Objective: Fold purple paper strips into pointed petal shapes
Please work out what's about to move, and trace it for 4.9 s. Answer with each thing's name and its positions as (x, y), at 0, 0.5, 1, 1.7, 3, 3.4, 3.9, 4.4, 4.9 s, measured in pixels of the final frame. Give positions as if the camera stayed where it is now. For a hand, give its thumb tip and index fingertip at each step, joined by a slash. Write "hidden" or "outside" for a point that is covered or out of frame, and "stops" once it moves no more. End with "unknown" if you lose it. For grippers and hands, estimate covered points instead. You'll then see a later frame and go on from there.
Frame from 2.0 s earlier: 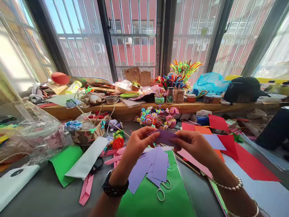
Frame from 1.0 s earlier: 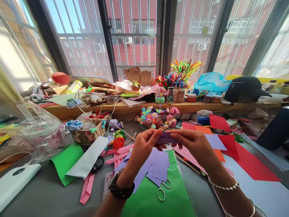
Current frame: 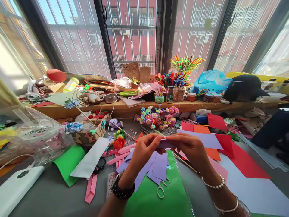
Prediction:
purple paper strip folded into a pointed petal: (165, 144) (162, 142) (161, 140) (162, 140) (163, 141) stops
left hand: (163, 137)/(165, 140) (162, 139)/(164, 142) (161, 143)/(161, 140) (158, 140)/(162, 137) (161, 140)/(162, 138) (162, 139)/(162, 139) (161, 138)/(160, 140) (162, 139)/(161, 142) (160, 139)/(160, 143)
right hand: (173, 141)/(167, 139) (168, 142)/(164, 139) (167, 141)/(162, 137) (167, 142)/(163, 135) (166, 140)/(164, 140) (167, 138)/(165, 140) stops

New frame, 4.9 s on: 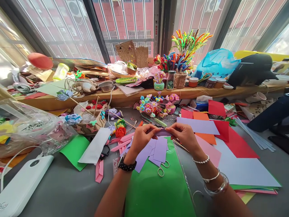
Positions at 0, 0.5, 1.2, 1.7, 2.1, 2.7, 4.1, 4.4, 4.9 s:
purple paper strip folded into a pointed petal: (163, 133) (163, 130) (162, 134) (162, 135) (161, 127) (157, 133) (163, 141) (167, 135) (161, 131)
left hand: (159, 129)/(159, 133) (158, 127)/(157, 129) (162, 136)/(161, 142) (162, 137)/(156, 142) (158, 125)/(162, 126) (156, 125)/(161, 124) (168, 136)/(171, 142) (170, 139)/(171, 146) (159, 131)/(160, 134)
right hand: (166, 128)/(167, 132) (169, 125)/(167, 130) (163, 133)/(165, 136) (165, 133)/(168, 137) (164, 127)/(164, 129) (157, 142)/(159, 148) (167, 127)/(170, 136) (174, 123)/(175, 132) (167, 129)/(169, 130)

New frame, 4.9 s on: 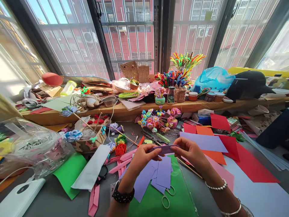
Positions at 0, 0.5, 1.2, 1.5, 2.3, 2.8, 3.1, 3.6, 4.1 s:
left hand: (162, 149)/(164, 152) (163, 146)/(164, 147) (163, 151)/(164, 149) (162, 148)/(162, 146) (161, 152)/(161, 147) (163, 151)/(163, 149) (160, 151)/(161, 150) (162, 152)/(162, 151) (163, 153)/(165, 152)
right hand: (172, 147)/(173, 148) (168, 149)/(166, 147) (166, 151)/(166, 148) (168, 147)/(167, 145) (169, 146)/(166, 145) (172, 154)/(169, 151) (172, 152)/(171, 151) (175, 151)/(173, 152) (173, 152)/(171, 151)

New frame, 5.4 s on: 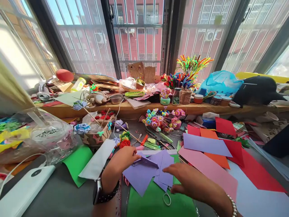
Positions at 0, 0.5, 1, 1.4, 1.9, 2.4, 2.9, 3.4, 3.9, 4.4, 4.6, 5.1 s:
purple paper strip folded into a pointed petal: (147, 160) (146, 161) (146, 155) (143, 156) (139, 157) (133, 158) stops
purple rectangular paper strip: (166, 169) (166, 171) (163, 168) (165, 157) (169, 150) (170, 143) (162, 137) (159, 136) (170, 150) (175, 161) stops
left hand: (140, 156)/(138, 158) (145, 156)/(144, 153) (146, 159)/(144, 154) (159, 161)/(160, 150) (165, 154)/(164, 160) (168, 145)/(170, 148) (164, 138)/(168, 142) (163, 139)/(167, 139) (169, 147)/(171, 155) (176, 156)/(177, 161) stops
right hand: (173, 194)/(164, 176) (172, 186)/(167, 160) (172, 181)/(165, 170) (168, 157)/(162, 152) (176, 146)/(175, 151) (178, 146)/(175, 138) (175, 151)/(168, 141) (172, 152)/(164, 143) (174, 148)/(170, 143) (174, 145)/(170, 146) stops

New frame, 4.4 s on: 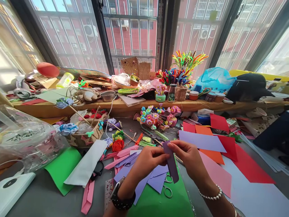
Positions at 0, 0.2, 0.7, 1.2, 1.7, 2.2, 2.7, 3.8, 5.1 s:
purple rectangular paper strip: (171, 162) (171, 162) (170, 160) (163, 149) (164, 148) (168, 151) (172, 162) (178, 169) (169, 161)
left hand: (171, 156)/(173, 161) (171, 156)/(173, 161) (170, 154)/(172, 160) (163, 145)/(163, 151) (163, 144)/(165, 147) (166, 146)/(166, 154) (170, 153)/(170, 155) (167, 152)/(167, 152) (159, 150)/(160, 153)
right hand: (169, 145)/(165, 146) (169, 144)/(166, 146) (170, 143)/(166, 145) (167, 152)/(168, 159) (169, 150)/(170, 159) (170, 146)/(170, 150) (171, 146)/(170, 148) (169, 151)/(168, 156) (166, 152)/(164, 157)

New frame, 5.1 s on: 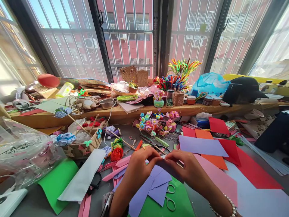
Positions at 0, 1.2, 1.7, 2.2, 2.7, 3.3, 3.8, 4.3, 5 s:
purple rectangular paper strip: (170, 169) (161, 159) (163, 161) (162, 164) (166, 160) (173, 169) (174, 169) (174, 173) (167, 160)
left hand: (159, 157)/(160, 161) (152, 154)/(153, 158) (152, 154)/(155, 160) (157, 152)/(162, 161) (167, 157)/(164, 160) (174, 163)/(172, 168) (176, 164)/(175, 167) (175, 162)/(174, 170) (168, 154)/(168, 156)
right hand: (167, 159)/(164, 165) (170, 156)/(169, 155) (172, 158)/(172, 162) (180, 158)/(175, 160) (180, 147)/(176, 145) (172, 151)/(173, 156) (172, 151)/(175, 157) (170, 154)/(176, 159) (171, 155)/(169, 159)

